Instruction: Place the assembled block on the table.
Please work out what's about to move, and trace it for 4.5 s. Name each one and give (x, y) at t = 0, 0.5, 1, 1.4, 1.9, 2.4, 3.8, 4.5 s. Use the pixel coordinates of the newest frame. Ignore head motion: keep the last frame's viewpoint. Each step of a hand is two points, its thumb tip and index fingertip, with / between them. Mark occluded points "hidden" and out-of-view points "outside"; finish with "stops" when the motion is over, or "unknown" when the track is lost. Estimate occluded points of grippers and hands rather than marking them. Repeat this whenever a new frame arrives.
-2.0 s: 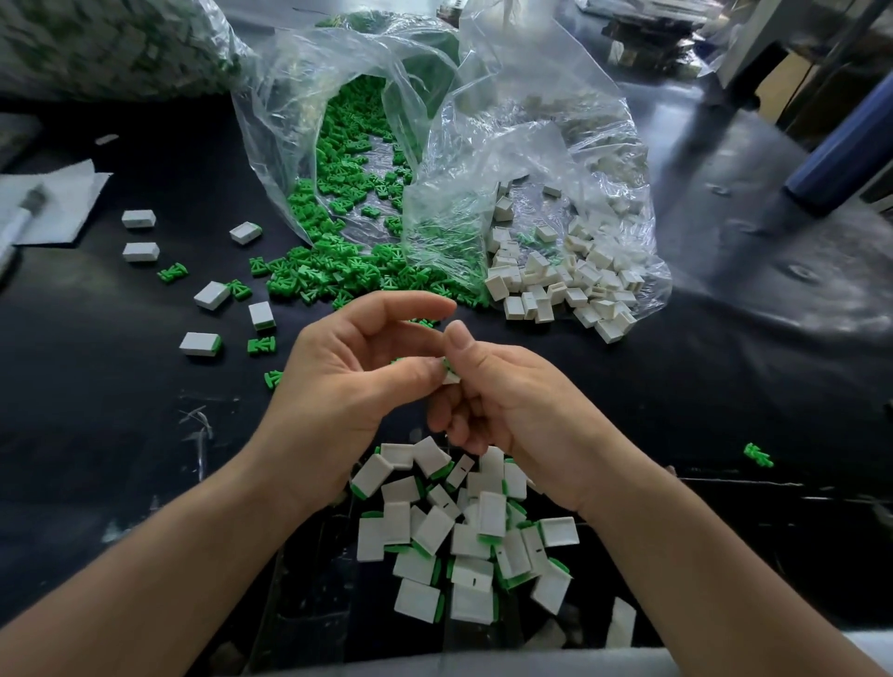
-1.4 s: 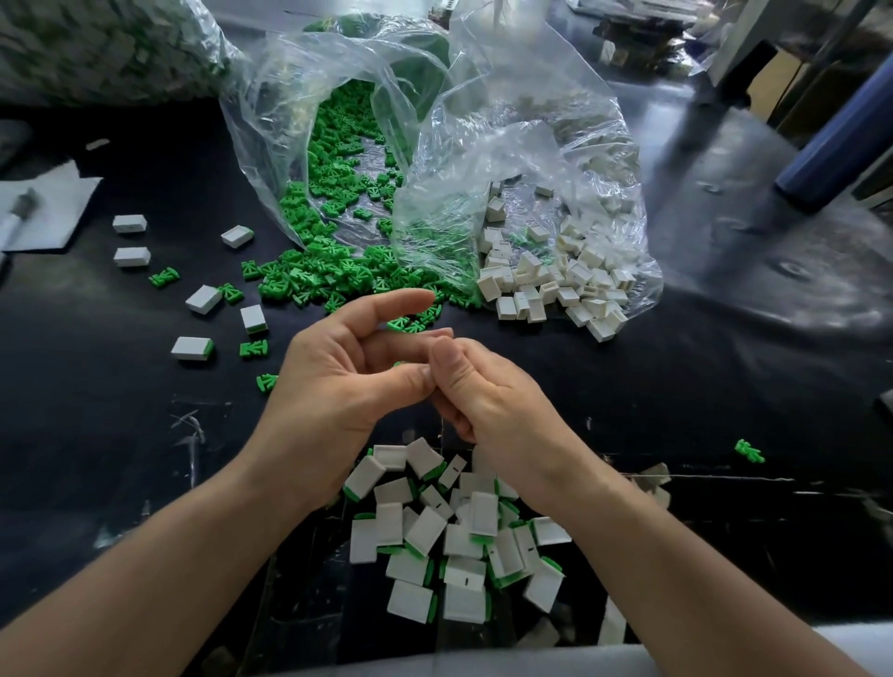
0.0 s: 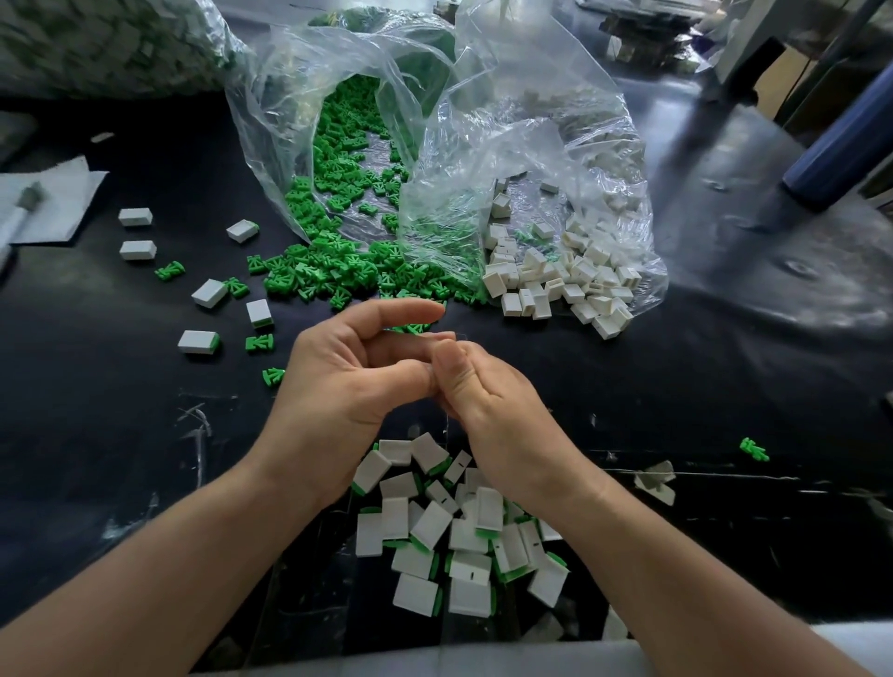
white block with green cap: hidden (450, 369) (551, 613) stops
white block: hidden hidden hidden (532, 305) (418, 333) (420, 339) (432, 364) (431, 401)
green plastic clip: hidden hidden hidden (438, 372) (438, 372) (452, 357) (445, 361) hidden
left hand: (441, 373)/(449, 315) (459, 374)/(444, 299) (457, 364)/(468, 335) (442, 354)/(447, 321) (434, 340)/(430, 296) (435, 350)/(440, 330) (447, 372)/(438, 318) (450, 416)/(463, 329)
right hand: (439, 338)/(395, 353) (465, 306)/(425, 402) (528, 307)/(530, 254) (517, 305)/(523, 290) (434, 327)/(430, 356) (442, 352)/(453, 352) (439, 346)/(448, 383) (432, 389)/(464, 411)

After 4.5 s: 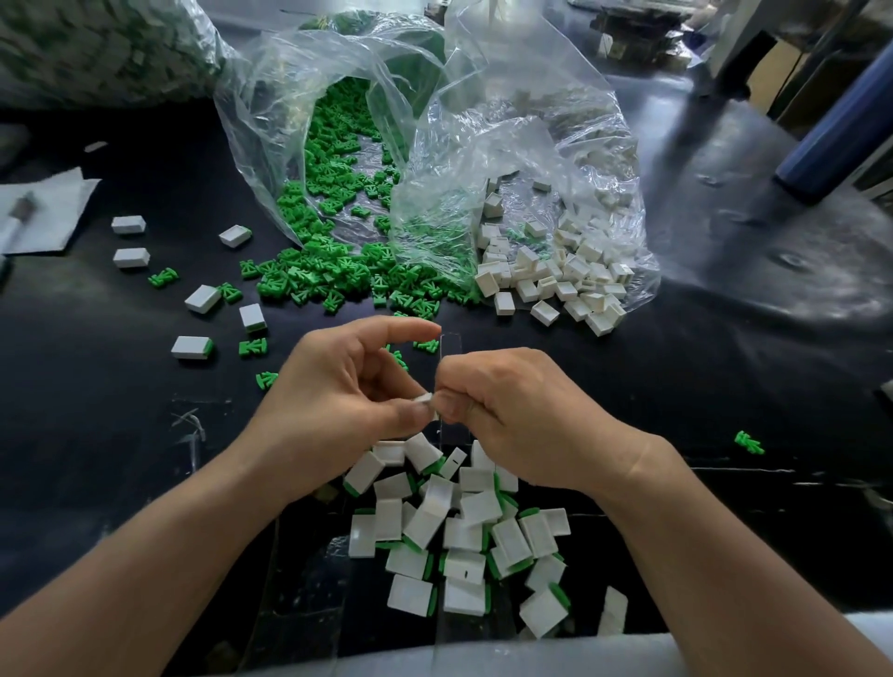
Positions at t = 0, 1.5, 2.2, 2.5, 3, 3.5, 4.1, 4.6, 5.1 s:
white block: (423, 401) (435, 364) (436, 372) (440, 371) hidden hidden hidden (438, 362) (489, 419)
green plastic clip: hidden (448, 364) (428, 359) (433, 356) hidden hidden hidden (441, 346) (508, 421)
left hand: (443, 415)/(453, 328) (455, 379)/(444, 312) (433, 362)/(449, 313) (438, 365)/(449, 303) (428, 381)/(447, 312) (428, 385)/(447, 317) (424, 385)/(447, 319) (438, 358)/(438, 308) (491, 433)/(491, 350)
right hand: (424, 389)/(456, 410) (430, 313)/(384, 394) (429, 320)/(419, 392) (439, 316)/(402, 401) (423, 338)/(402, 402) (420, 336)/(388, 392) (424, 331)/(393, 408) (457, 295)/(452, 380) (534, 293)/(530, 291)

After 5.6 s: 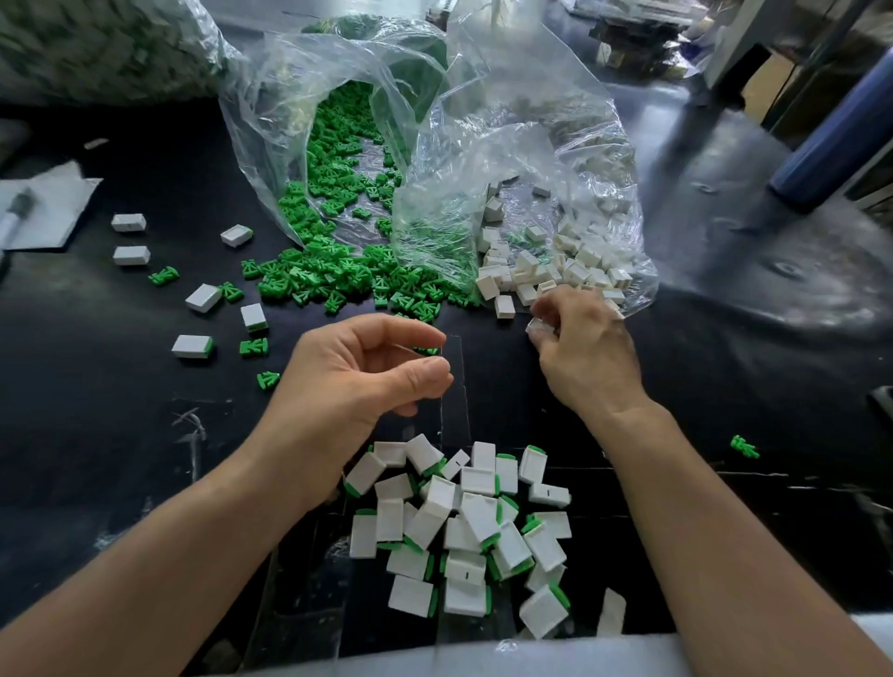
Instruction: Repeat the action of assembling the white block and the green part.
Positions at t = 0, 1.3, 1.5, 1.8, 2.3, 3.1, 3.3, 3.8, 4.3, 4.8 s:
white block: (536, 328) (394, 346) (406, 355) (411, 354) (424, 361) (429, 366) (426, 364) (430, 371) (429, 374) (443, 369)
green plastic clip: (427, 350) (436, 369) (449, 362) (461, 347) (453, 337) (440, 357) (438, 353) (442, 366) (441, 369) (454, 366)
left hand: (449, 371)/(453, 347) (403, 362)/(406, 315) (418, 367)/(423, 328) (422, 364)/(422, 328) (436, 371)/(433, 331) (440, 370)/(432, 333) (434, 369)/(431, 331) (445, 376)/(439, 331) (449, 386)/(443, 321) (450, 376)/(446, 314)
right hand: (531, 317)/(531, 300) (422, 367)/(411, 348) (433, 362)/(430, 345) (454, 341)/(455, 341) (453, 335)/(451, 328) (433, 355)/(433, 347) (432, 353)/(432, 371) (441, 362)/(452, 389) (437, 370)/(446, 394) (448, 316)/(412, 393)

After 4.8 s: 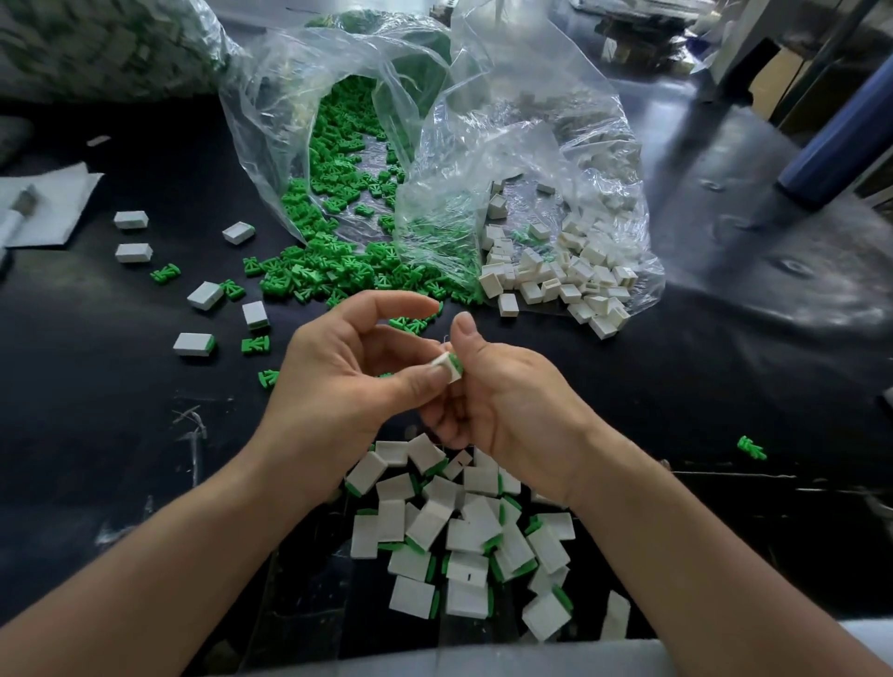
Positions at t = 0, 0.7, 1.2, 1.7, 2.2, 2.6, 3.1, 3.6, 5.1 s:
white block: (445, 367) (442, 376) (440, 382) (441, 375) (443, 368) (539, 470) stops
green plastic clip: (456, 364) (434, 361) (439, 358) (445, 354) (450, 351) (525, 480) stops
white block: hidden hidden hidden hidden hidden (610, 303) (573, 320) (509, 341) (429, 343)
white block: hidden hidden hidden hidden hidden hidden (553, 324) (485, 351) (483, 372)
left hand: (452, 375)/(448, 311) (446, 369)/(450, 314) (438, 377)/(449, 324) (438, 378)/(456, 328) (444, 358)/(445, 313) (444, 335)/(451, 324) (383, 341)/(372, 300) (422, 371)/(445, 324) (443, 351)/(441, 339)
right hand: (451, 314)/(413, 392) (435, 323)/(411, 400) (429, 332)/(413, 389) (432, 334)/(414, 390) (456, 299)/(437, 388) (575, 291)/(590, 275) (546, 321)/(558, 300) (484, 342)/(497, 327) (447, 334)/(442, 320)

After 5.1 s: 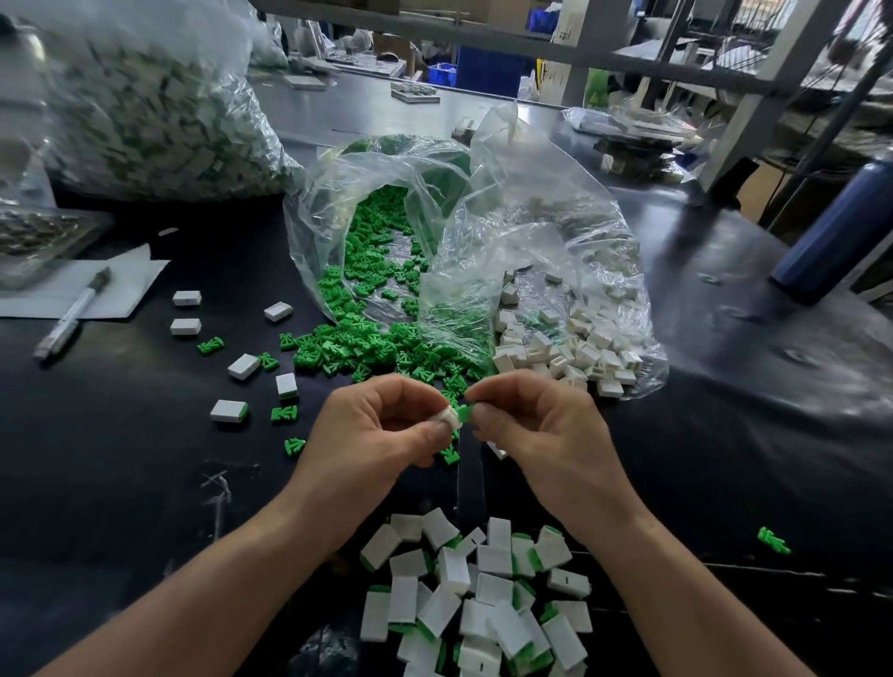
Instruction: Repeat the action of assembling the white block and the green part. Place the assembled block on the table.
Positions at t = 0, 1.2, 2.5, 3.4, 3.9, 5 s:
white block: (446, 419) (446, 451) (462, 426) (462, 451) hidden (464, 473)
green plastic clip: (465, 413) hidden (476, 424) (457, 436) hidden (481, 458)
left hand: (459, 427)/(458, 415) (474, 467)/(469, 390) (472, 442)/(473, 388) (462, 443)/(484, 398) (455, 451)/(482, 386) (487, 467)/(489, 405)
right hand: (463, 411)/(460, 397) (454, 446)/(468, 469) (474, 377)/(438, 456) (466, 401)/(447, 476) (454, 401)/(434, 453) (501, 374)/(500, 412)

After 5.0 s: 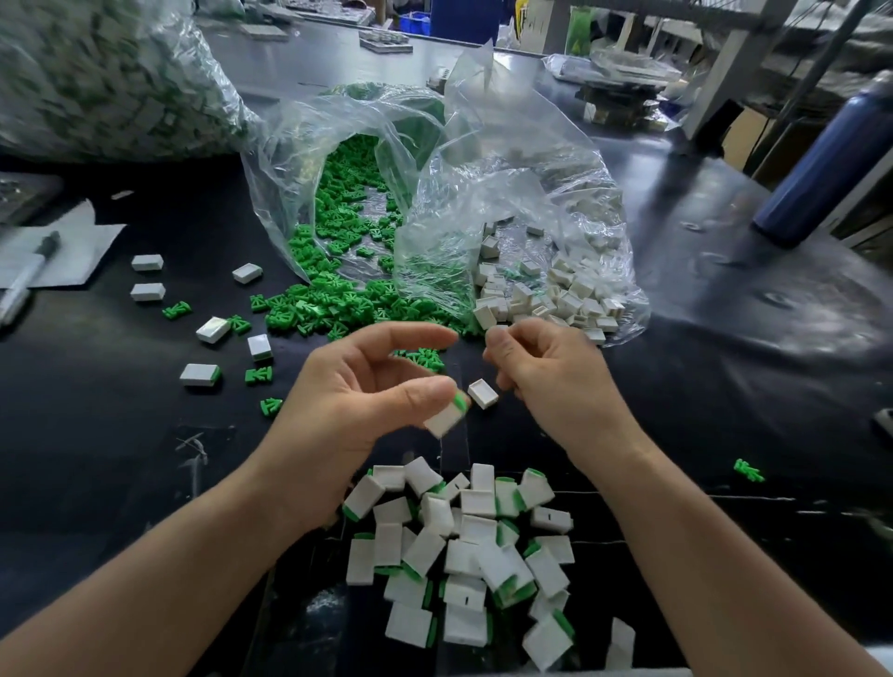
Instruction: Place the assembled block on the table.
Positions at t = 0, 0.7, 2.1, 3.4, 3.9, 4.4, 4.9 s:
white block: (444, 417) hidden (477, 484) stops
green plastic clip: (460, 402) hidden (465, 492) stops
white block: (483, 394) (442, 395) (424, 385) (428, 387) (430, 411) (436, 378) (444, 386)
left hand: (467, 409)/(467, 349) (444, 392)/(445, 364) (442, 395)/(437, 359) (440, 399)/(434, 355) (447, 427)/(451, 359) (445, 393)/(447, 339) (450, 390)/(449, 335)
right hand: (481, 322)/(482, 361) (424, 400)/(422, 376) (434, 363)/(427, 362) (434, 364)/(447, 407) (431, 401)/(463, 428) (459, 328)/(412, 415) (434, 339)/(424, 411)

